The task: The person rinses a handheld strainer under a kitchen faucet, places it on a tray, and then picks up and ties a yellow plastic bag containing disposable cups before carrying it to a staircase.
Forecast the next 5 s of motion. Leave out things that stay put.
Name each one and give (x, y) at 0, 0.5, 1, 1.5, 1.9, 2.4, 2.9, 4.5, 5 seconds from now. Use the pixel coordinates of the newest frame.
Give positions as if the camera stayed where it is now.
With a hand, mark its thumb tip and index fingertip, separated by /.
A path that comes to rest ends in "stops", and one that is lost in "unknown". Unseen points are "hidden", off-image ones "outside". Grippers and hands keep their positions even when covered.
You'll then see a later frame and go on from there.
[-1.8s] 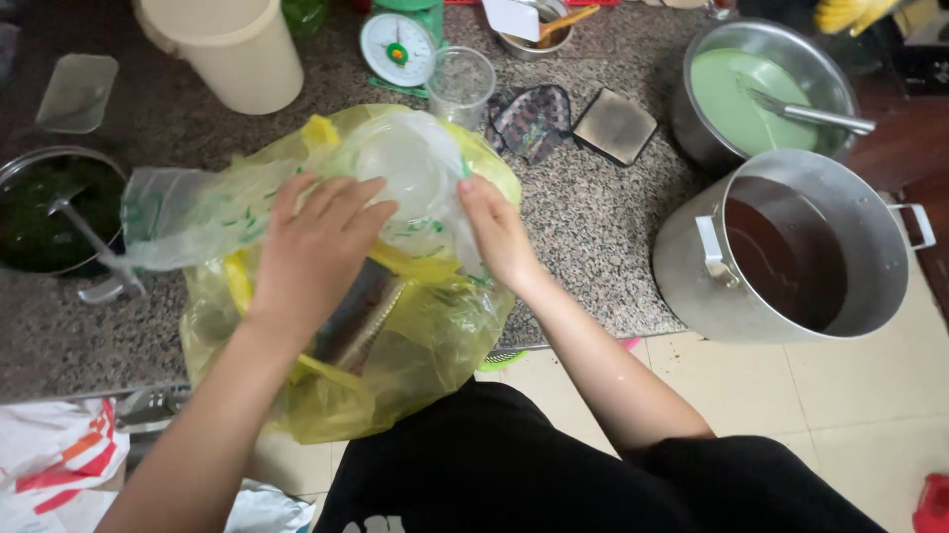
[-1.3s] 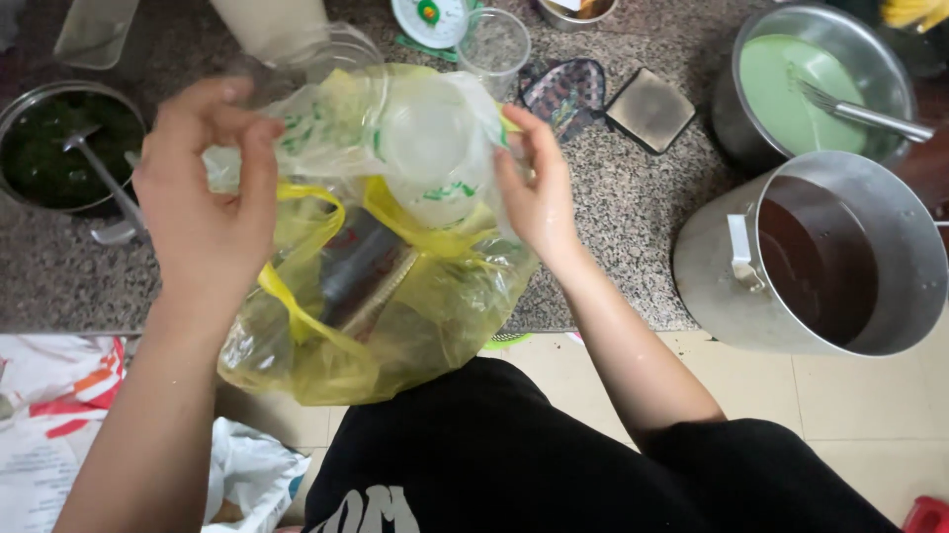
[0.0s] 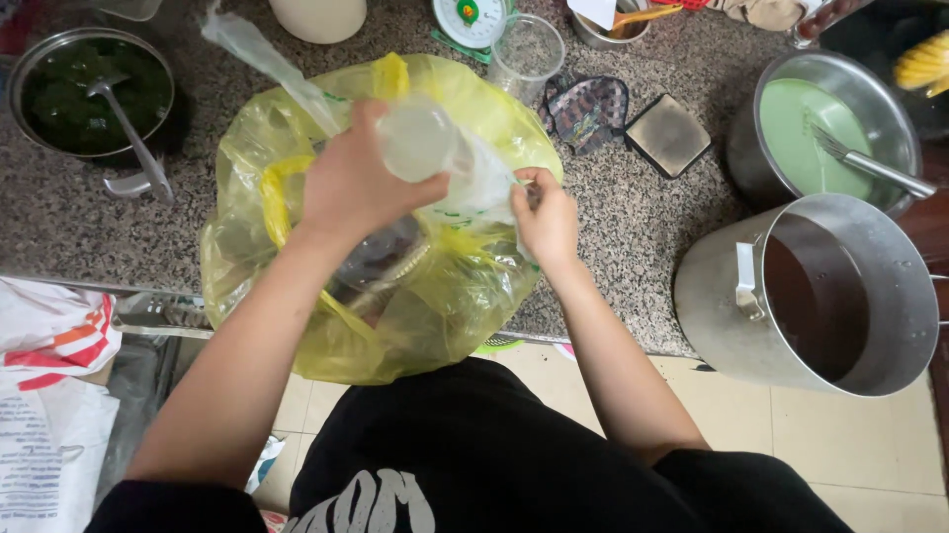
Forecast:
stack of clear plastic cups: (423, 148) (390, 180) (310, 176) (180, 139) (168, 134) (315, 84) (558, 136) hidden (759, 364)
clear plastic wrapper with green print: (474, 185) (486, 174) (494, 156) (442, 177) (409, 187) (600, 309) outside (899, 332) (887, 338)
clear plastic cup lid: hidden hidden (249, 318) (132, 339) (117, 339) (180, 258) (440, 295) hidden hidden
left hand: (443, 184)/(378, 107) (357, 206)/(305, 154) (190, 205)/(231, 218) (62, 228)/(182, 215) (62, 222)/(191, 197) (184, 127)/(309, 160) (522, 208)/(593, 273) unknown
right hand: (514, 188)/(518, 175) (545, 160)/(547, 160) (602, 143)/(601, 140) (566, 188)/(568, 165) (472, 209)/(484, 188) (637, 367)/(630, 364) outside (857, 356)/(836, 334) outside

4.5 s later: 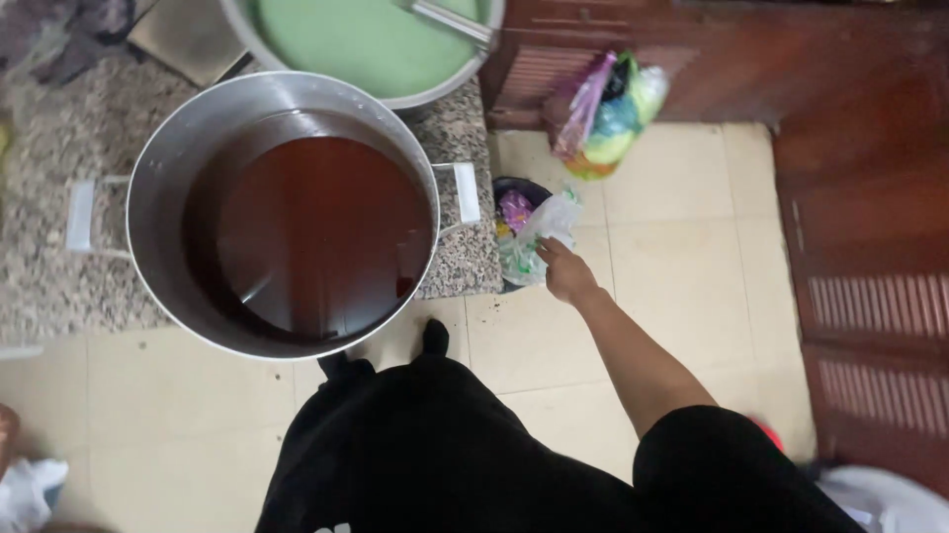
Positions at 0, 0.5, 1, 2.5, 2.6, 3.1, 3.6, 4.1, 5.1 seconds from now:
stack of clear plastic cups: hidden outside (81, 351) outside stops
dark patterned cloth: (67, 37) (67, 37) (67, 37) (5, 2) (36, 15) outside outside outside outside
small square digital scale: (190, 37) (190, 37) (190, 37) (190, 37) (190, 37) (190, 37) outside hidden hidden
right hand: (554, 267)/(534, 245) (592, 110)/(591, 107) (0, 353)/outside outside outside outside (216, 29)/outside outside outside

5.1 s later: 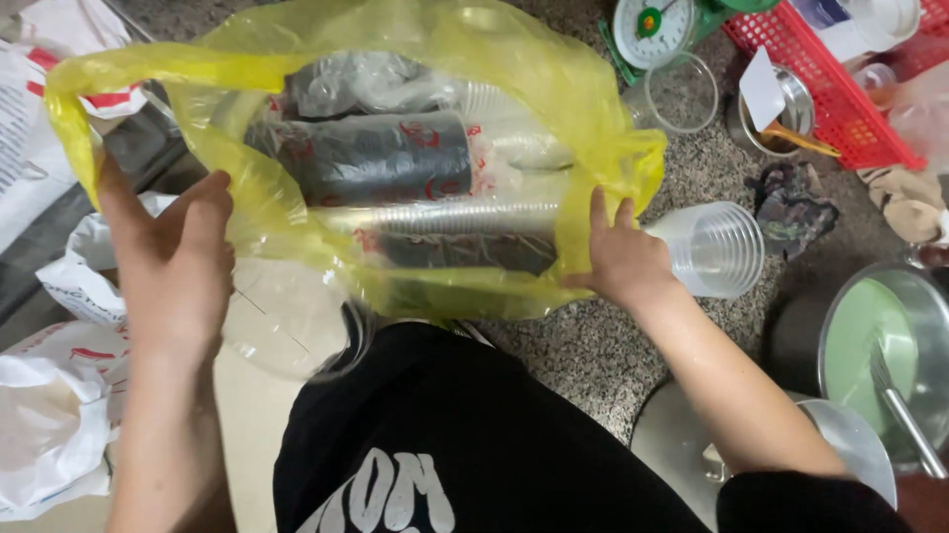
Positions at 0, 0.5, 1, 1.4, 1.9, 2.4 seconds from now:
yellow plastic bag of cups: (400, 163) (433, 159) (451, 152) (449, 155) (461, 151) (482, 144)
clear plastic cup lid: (294, 318) (373, 321) (437, 241) (448, 197) (478, 179) outside
clear plastic cup lid: hidden (514, 217) (551, 166) (491, 191) (490, 180) outside
left hand: (208, 200)/(89, 156) (330, 203)/(317, 150) (372, 134)/(359, 99) (375, 105)/(364, 87) (408, 109)/(414, 106) (278, 130)/(274, 97)
right hand: (566, 279)/(605, 184) (511, 224)/(518, 210) (633, 181)/(616, 184) (560, 208)/(544, 196) (534, 188)/(530, 161) outside

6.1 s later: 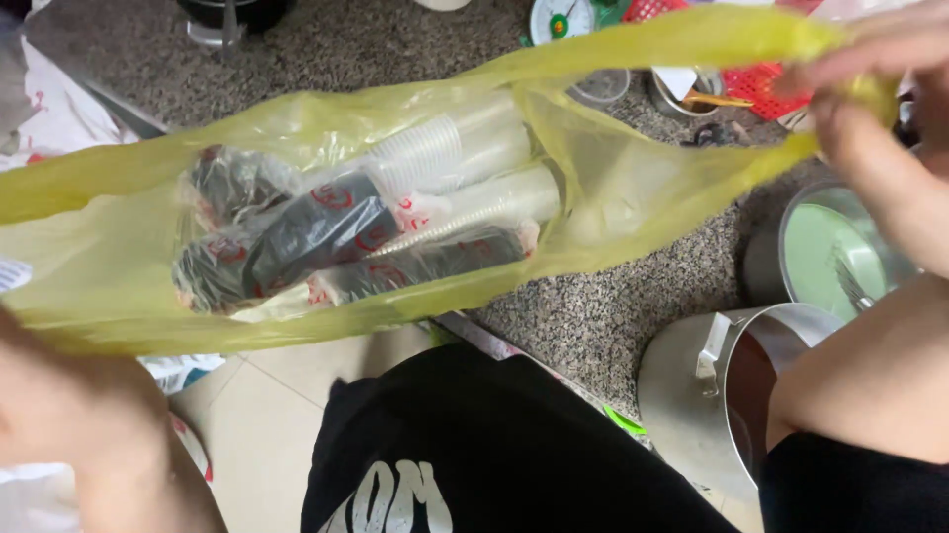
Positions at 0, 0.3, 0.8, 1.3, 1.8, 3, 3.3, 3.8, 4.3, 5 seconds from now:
yellow plastic bag of cups: (378, 215) (361, 206) (378, 403) outside outside outside outside outside outside outside
left hand: (171, 398)/(93, 385) (86, 170)/(13, 176) (289, 122)/(249, 69) unknown
right hand: (804, 122)/(789, 98) (803, 133)/(786, 158) outside outside outside outside outside outside outside outside

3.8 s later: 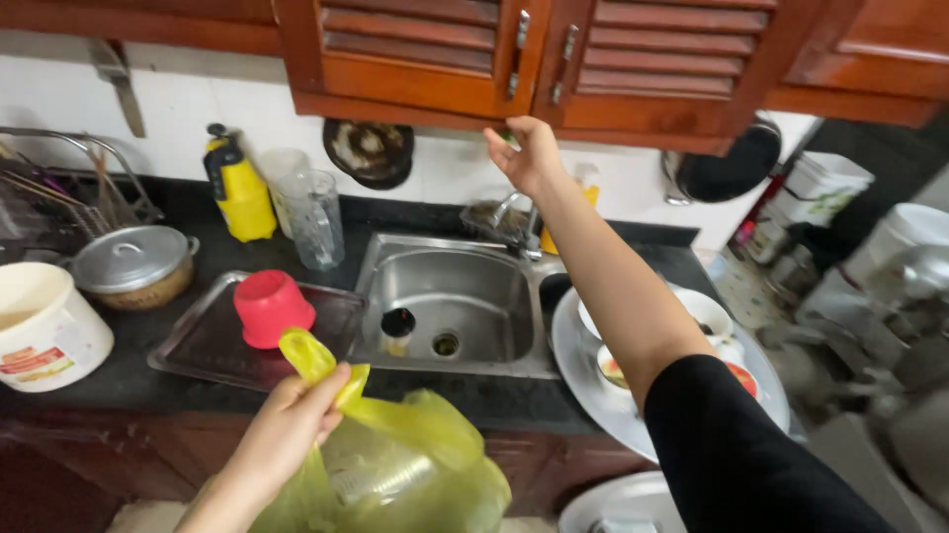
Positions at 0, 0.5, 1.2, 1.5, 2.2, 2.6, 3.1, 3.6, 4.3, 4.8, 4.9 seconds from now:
yellow plastic bag of cups: (389, 471) (403, 425) (426, 414) (458, 415) (468, 409) (450, 435) outside outside hidden hidden hidden
louvered wooden cabinet door: (415, 56) (287, 85) (179, 47) (179, 47) (179, 47) (179, 47) (179, 47) (179, 47) hidden hidden hidden
louvered wooden cabinet door: (660, 67) (660, 67) (708, 56) (913, 79) outside outside (839, 77) hidden hidden hidden hidden
left hand: (339, 366)/(332, 403) (389, 359)/(367, 396) (421, 354)/(412, 385) (469, 349)/(460, 373) (464, 360)/(462, 381) (446, 380)/(440, 402) (378, 445)/(395, 467) outside unknown
right hand: (513, 119)/(513, 118) (372, 247)/(385, 197) (523, 166)/(600, 118) (737, 203)/(830, 180) (799, 160)/(889, 147) (819, 176)/outside (414, 498)/(389, 460) outside unknown

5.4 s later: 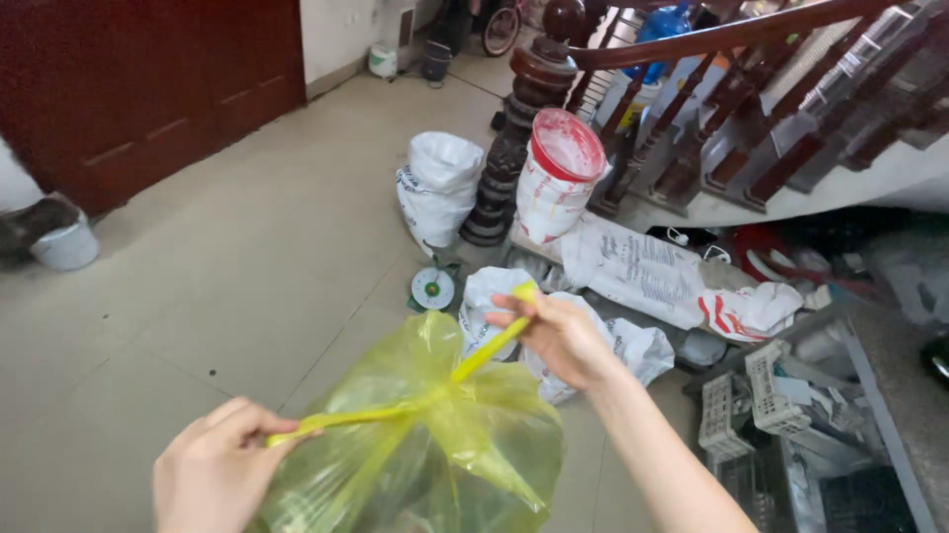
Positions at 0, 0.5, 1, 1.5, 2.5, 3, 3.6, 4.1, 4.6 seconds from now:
yellow plastic bag of cups: (423, 444) (361, 267) (306, 145) (286, 100) (278, 22) (237, 28) (235, 53) (269, 28) outside
left hand: (306, 424)/(283, 427) (342, 299)/(339, 288) (302, 143)/(305, 145) (300, 97)/(303, 99) outside (288, 0)/outside (261, 76)/(264, 65) (302, 55)/(301, 61) (324, 16)/(334, 22)
right hand: (531, 299)/(516, 306) (389, 259)/(385, 275) (331, 133)/(328, 146) (335, 88)/(324, 96) (336, 10)/(328, 18) (286, 26)/(283, 39) (285, 19)/(279, 25) outside outside

